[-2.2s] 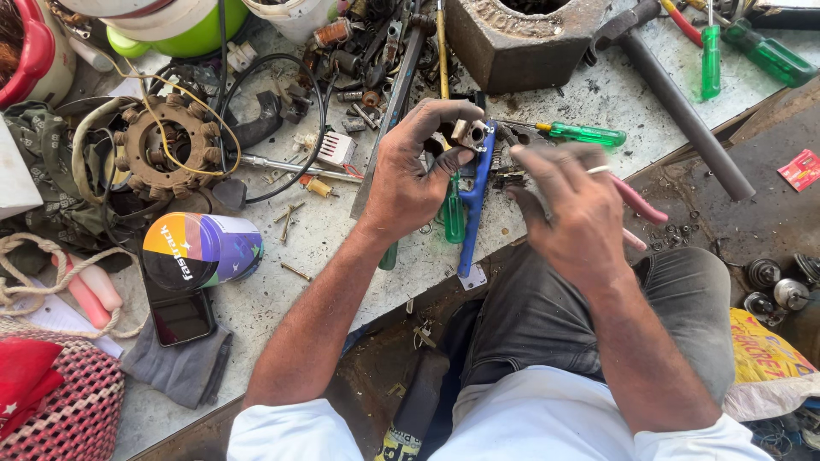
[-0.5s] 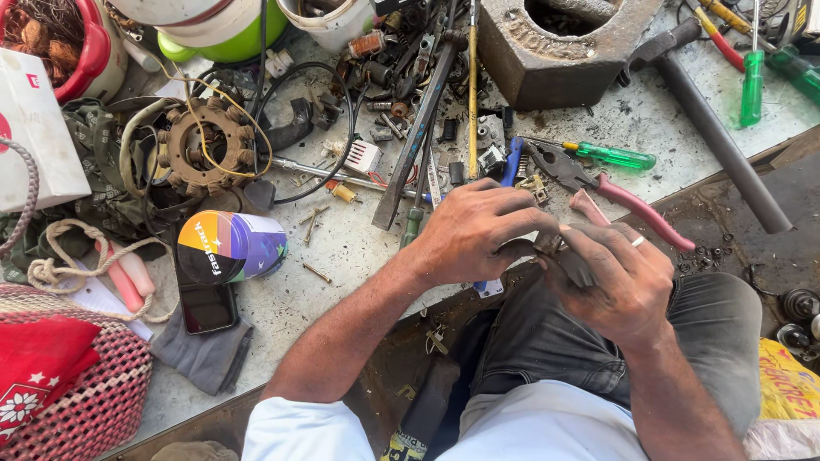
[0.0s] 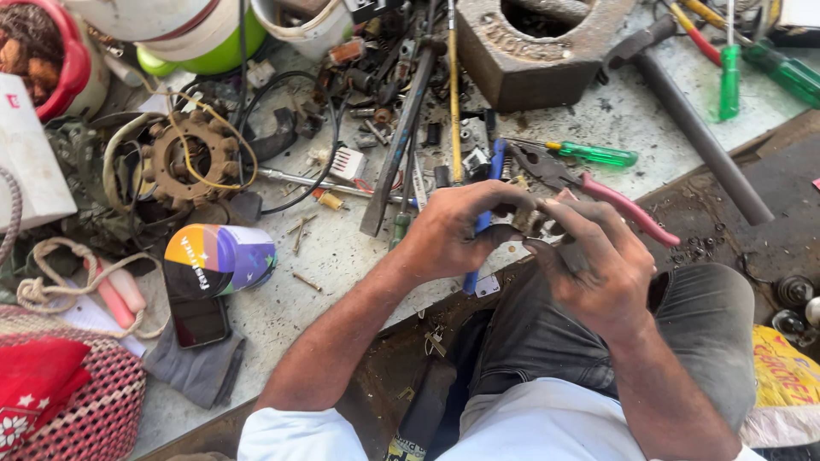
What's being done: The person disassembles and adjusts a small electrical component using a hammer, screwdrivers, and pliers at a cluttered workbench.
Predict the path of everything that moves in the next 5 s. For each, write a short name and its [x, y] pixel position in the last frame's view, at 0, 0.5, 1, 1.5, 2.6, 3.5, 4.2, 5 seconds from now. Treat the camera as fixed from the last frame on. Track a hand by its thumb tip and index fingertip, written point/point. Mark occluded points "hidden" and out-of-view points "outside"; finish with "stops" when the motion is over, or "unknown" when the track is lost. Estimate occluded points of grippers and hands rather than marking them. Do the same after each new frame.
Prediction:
pink-handled pliers: [577, 184] [577, 184] [577, 184] [577, 184] [562, 181] [535, 253] [528, 271] [531, 290]
small copper coil component: [537, 223] [536, 218] [535, 211] [531, 212] [475, 153] [486, 172] [497, 184] [513, 209]
silver metal coil bracket: [534, 223] [533, 218] [533, 211] [534, 208] [478, 152] [486, 171] [505, 185] [521, 211]
left hand: [519, 236]/[532, 200] [521, 230]/[531, 196] [523, 230]/[540, 180] [524, 226]/[538, 184] [473, 175]/[481, 134] [470, 169]/[499, 151] [501, 201]/[517, 165] [517, 225]/[535, 191]
right hand: [527, 242]/[549, 206] [530, 244]/[559, 204] [532, 241]/[558, 204] [530, 239]/[555, 196] [570, 233]/[580, 175] [534, 301]/[526, 251] [542, 323]/[512, 279] [549, 324]/[511, 314]

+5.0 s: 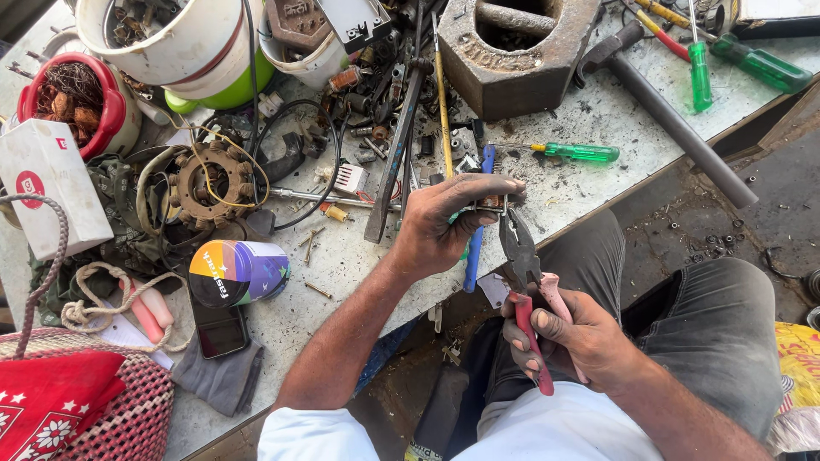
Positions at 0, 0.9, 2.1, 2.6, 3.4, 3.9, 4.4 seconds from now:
pink-handled pliers: [528, 284] [557, 350] [595, 309] [598, 291] [583, 290] [584, 302] [583, 314]
small copper coil component: [493, 205] [514, 287] [522, 272] [531, 268] [528, 269] [533, 282] [536, 285]
silver metal coil bracket: [501, 206] [517, 290] [523, 272] [532, 269] [530, 271] [535, 286] [538, 289]
left hand: [499, 219]/[511, 186] [507, 284]/[505, 267] [544, 301]/[520, 273] [551, 296]/[518, 265] [541, 285]/[523, 267] [543, 303]/[531, 283] [544, 305]/[540, 282]
right hand: [543, 314]/[511, 309] [563, 386]/[555, 389] [596, 345]/[583, 317] [609, 305]/[605, 265] [602, 301]/[602, 258] [596, 317]/[599, 286] [585, 338]/[581, 298]

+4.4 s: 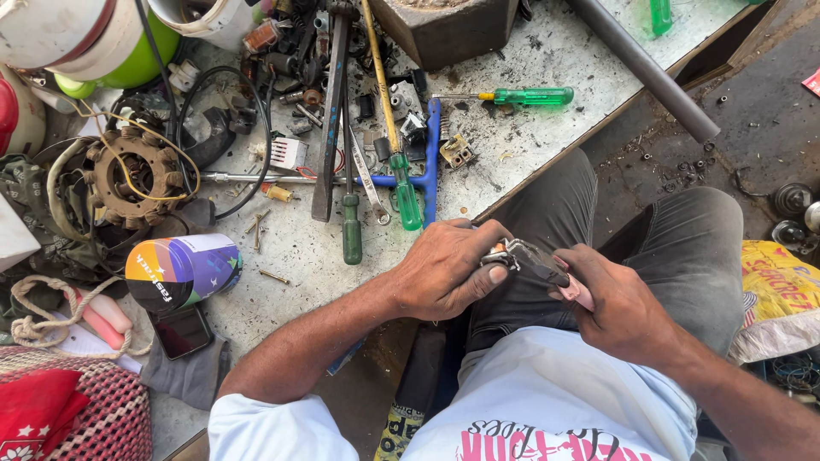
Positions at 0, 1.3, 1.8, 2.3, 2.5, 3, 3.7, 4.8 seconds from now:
pink-handled pliers: [553, 275] [558, 271] [556, 274] [560, 261] [561, 263] [560, 276] [566, 316] [573, 285]
small copper coil component: [500, 252] [501, 244] [494, 245] [497, 247] [495, 247] [498, 262] [499, 287] [502, 253]
silver metal coil bracket: [502, 256] [503, 245] [497, 246] [499, 248] [498, 248] [500, 262] [501, 289] [496, 252]
left hand: [509, 274]/[506, 247] [517, 272]/[490, 246] [509, 267]/[497, 233] [515, 274]/[494, 244] [512, 268]/[494, 246] [509, 283]/[499, 261] [507, 316]/[504, 285] [501, 288]/[520, 241]
right hand: [558, 299]/[550, 258] [571, 278]/[570, 233] [555, 285]/[554, 243] [579, 269]/[577, 226] [575, 260]/[587, 232] [568, 287]/[571, 259] [561, 346]/[554, 311] [576, 306]/[563, 246]

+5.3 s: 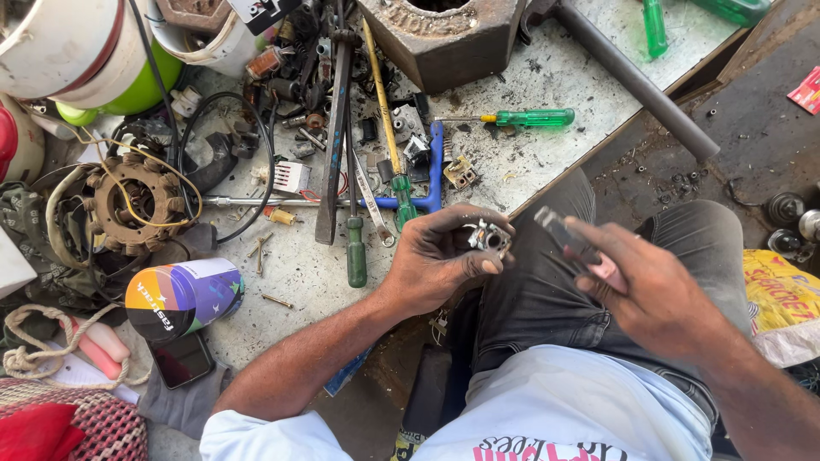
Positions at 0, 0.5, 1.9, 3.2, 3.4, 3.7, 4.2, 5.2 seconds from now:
pink-handled pliers: [583, 250] [516, 138] [489, 132] [494, 138] stops
small copper coil component: [488, 238] [471, 199] [443, 183] [465, 186] [463, 186] [457, 183] [460, 190] [479, 201]
silver metal coil bracket: [480, 237] [465, 202] [434, 183] [456, 189] [454, 187] [448, 183] [449, 189] [464, 198]
left hand: [494, 269]/[505, 222] [472, 215]/[475, 178] [446, 198]/[437, 177] [467, 211]/[459, 183] [466, 207]/[457, 181] [456, 203]/[449, 162] [462, 205]/[457, 172] [468, 211]/[470, 185]
right hand: [574, 280]/[570, 220] [512, 156]/[553, 121] [490, 151]/[491, 116] [473, 209]/[469, 166] [471, 212]/[466, 171] [472, 213]/[464, 164] [478, 212]/[482, 165] [491, 206]/[482, 180]

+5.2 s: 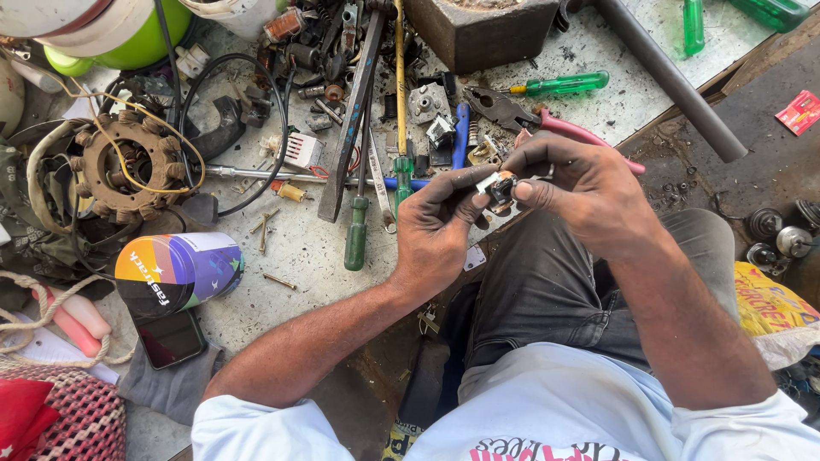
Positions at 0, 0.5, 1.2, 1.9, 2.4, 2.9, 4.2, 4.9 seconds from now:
small copper coil component: [501, 190] [541, 153] [510, 199] [511, 192] [516, 196] [514, 193] [507, 190] [506, 204]
silver metal coil bracket: [488, 184] [474, 179] [438, 133] stops
left hand: [487, 200]/[491, 172] [471, 184]/[476, 157] [513, 222]/[512, 176] [500, 209]/[506, 174] [512, 221]/[511, 175] [509, 216]/[506, 173] [506, 214]/[503, 170] [509, 222]/[502, 186]
right hand: [516, 195]/[506, 168] [549, 157]/[542, 129] [526, 196]/[518, 173] [537, 187]/[530, 170] [536, 189]/[535, 177] [534, 205]/[540, 188] [523, 201]/[525, 187] [522, 207]/[527, 189]

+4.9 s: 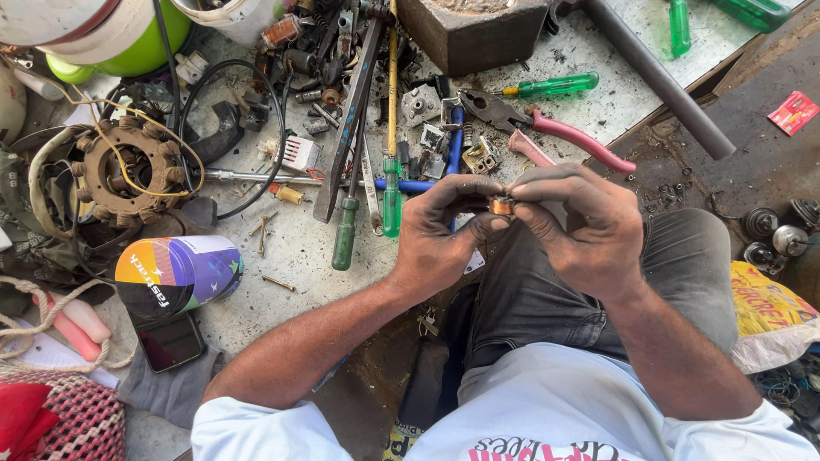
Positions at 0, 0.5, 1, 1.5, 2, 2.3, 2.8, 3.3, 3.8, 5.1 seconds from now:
pink-handled pliers: [529, 127] [529, 127] [529, 127] [532, 131] [576, 251] [548, 265] [556, 271] [564, 292] [567, 287] [557, 262]
small copper coil component: [501, 206] [506, 216] [491, 207] [469, 183] [481, 183] [494, 194] [513, 215] [522, 235] [515, 222] [525, 232]
left hand: [504, 224]/[497, 189] [505, 231]/[497, 211] [498, 217]/[492, 195] [476, 196]/[474, 165] [476, 203]/[481, 165] [490, 216]/[493, 174] [503, 231]/[526, 198] [506, 244]/[542, 216] [514, 241]/[524, 202] [524, 255]/[524, 215]
right hand: [516, 209]/[521, 191] [517, 217]/[521, 198] [559, 175]/[555, 166] [526, 163]/[551, 113] [570, 282]/[552, 262] [549, 309]/[527, 284] [571, 321]/[552, 318] [568, 331]/[554, 330] [564, 327]/[557, 300] [553, 271]/[567, 233]

